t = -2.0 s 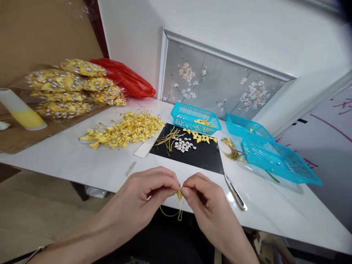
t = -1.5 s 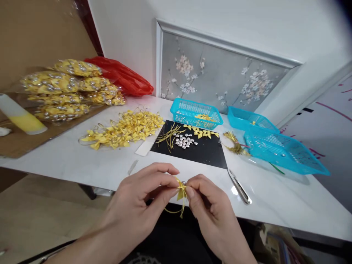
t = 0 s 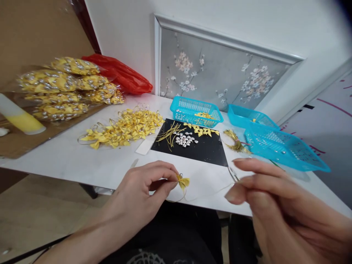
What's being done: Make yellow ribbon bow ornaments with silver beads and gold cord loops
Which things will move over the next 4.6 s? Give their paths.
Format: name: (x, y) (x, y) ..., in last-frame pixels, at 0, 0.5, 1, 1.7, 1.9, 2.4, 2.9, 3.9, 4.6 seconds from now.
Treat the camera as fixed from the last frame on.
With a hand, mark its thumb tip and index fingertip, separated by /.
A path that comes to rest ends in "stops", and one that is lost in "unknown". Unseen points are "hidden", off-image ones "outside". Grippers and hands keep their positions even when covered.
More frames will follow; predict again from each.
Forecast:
yellow ribbon bow with silver bead and gold loop: (182, 182) (181, 178) (182, 176) (183, 177) (182, 176) stops
left hand: (174, 181)/(181, 187) (174, 178)/(178, 183) (178, 174)/(178, 180) (181, 176)/(180, 181) (182, 177)/(180, 184) (179, 175)/(175, 183) (179, 178)/(177, 188) stops

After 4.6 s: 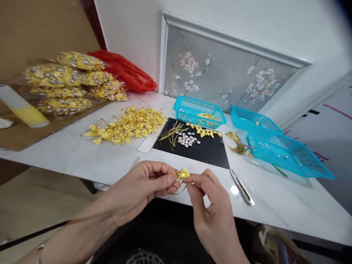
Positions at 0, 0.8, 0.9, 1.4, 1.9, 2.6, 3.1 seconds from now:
yellow ribbon bow with silver bead and gold loop: (183, 175) (182, 177) (183, 177) (183, 179) (183, 177) (179, 171) (176, 169)
left hand: (182, 177)/(178, 187) (182, 179)/(180, 185) (182, 179)/(179, 185) (184, 182)/(179, 188) (181, 177)/(177, 189) (173, 171)/(176, 180) (171, 169)/(171, 178)
right hand: (193, 184)/(183, 186) (192, 184)/(182, 188) (192, 185)/(182, 188) (191, 184)/(184, 193) (196, 187)/(188, 180) (187, 202)/(169, 212) (219, 194)/(206, 189)

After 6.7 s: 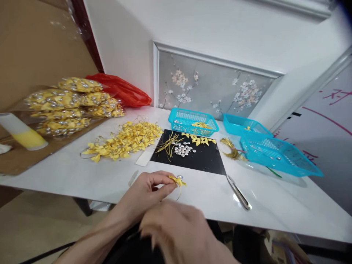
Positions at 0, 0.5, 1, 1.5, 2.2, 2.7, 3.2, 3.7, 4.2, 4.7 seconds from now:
yellow ribbon bow with silver bead and gold loop: (178, 181) (175, 181) (177, 184) (177, 188) (173, 195) (174, 182) (176, 185) (178, 193) (184, 189) (183, 181)
left hand: (177, 188)/(179, 192) (176, 187)/(174, 197) (180, 184)/(175, 194) (180, 180)/(173, 189) (174, 187)/(178, 193) (173, 177)/(166, 189) (173, 175)/(171, 184) (181, 194)/(170, 190) (188, 189)/(181, 192) (185, 183)/(181, 181)
right hand: (156, 226)/(133, 232) (188, 187)/(175, 186) (189, 187)/(178, 190) (190, 187)/(178, 193) (182, 186)/(173, 193) (207, 163)/(205, 172) (204, 171)/(200, 174) (203, 176)/(198, 182) (217, 178)/(211, 182) (235, 172)/(229, 176)

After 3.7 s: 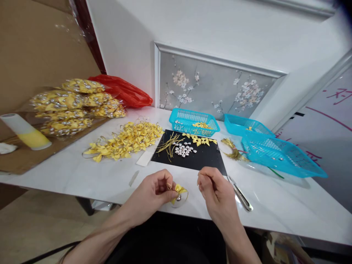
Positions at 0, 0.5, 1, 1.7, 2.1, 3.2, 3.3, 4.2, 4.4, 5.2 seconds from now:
yellow ribbon bow with silver bead and gold loop: (178, 193) (184, 189) (183, 181) (169, 175) (175, 184) (177, 182) (178, 180) (179, 183) (180, 182) (182, 175)
metal thread snips: (240, 194) (240, 194) (240, 194) (240, 194) (240, 194) (232, 187) (208, 194) (188, 190) (188, 190) hidden
left hand: (181, 194)/(170, 189) (188, 190)/(181, 192) (186, 183)/(181, 181) (172, 176)/(170, 177) (176, 188)/(181, 179) (179, 185)/(181, 177) (177, 183)/(181, 176) (176, 185)/(180, 179) (177, 185)/(182, 180) (180, 177)/(185, 170)
right hand: (203, 176)/(198, 182) (217, 179)/(211, 183) (235, 173)/(230, 177) (244, 160)/(239, 164) (227, 164)/(225, 162) (229, 182)/(224, 181) (211, 192)/(203, 190) (190, 190)/(181, 198) (190, 188)/(183, 201) (208, 176)/(202, 168)

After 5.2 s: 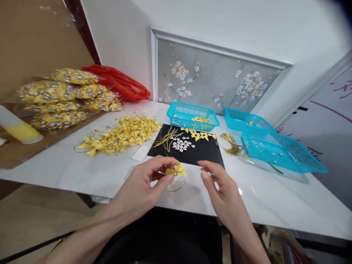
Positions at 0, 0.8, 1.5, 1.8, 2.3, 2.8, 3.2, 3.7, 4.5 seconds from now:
yellow ribbon bow with silver bead and gold loop: (177, 171) (175, 178) (174, 180) (172, 179) (179, 181) (180, 178) (178, 174) stops
metal thread snips: hidden hidden (229, 189) (224, 184) (220, 180) (217, 177) (214, 179) (186, 187) (185, 186)
left hand: (175, 173)/(180, 166) (181, 180)/(184, 179) (184, 182)/(182, 185) (179, 182)/(179, 187) (185, 184)/(185, 176) (176, 177)/(182, 178) (176, 176)/(177, 171) (175, 178)/(175, 175) (176, 179)/(175, 176)
right hand: (204, 172)/(199, 163) (187, 175)/(181, 177) (188, 181)/(183, 191) (189, 182)/(183, 189) (188, 175)/(185, 177) (223, 181)/(221, 181) (221, 184)/(214, 182) (188, 196)/(183, 181) (187, 193)/(180, 183)

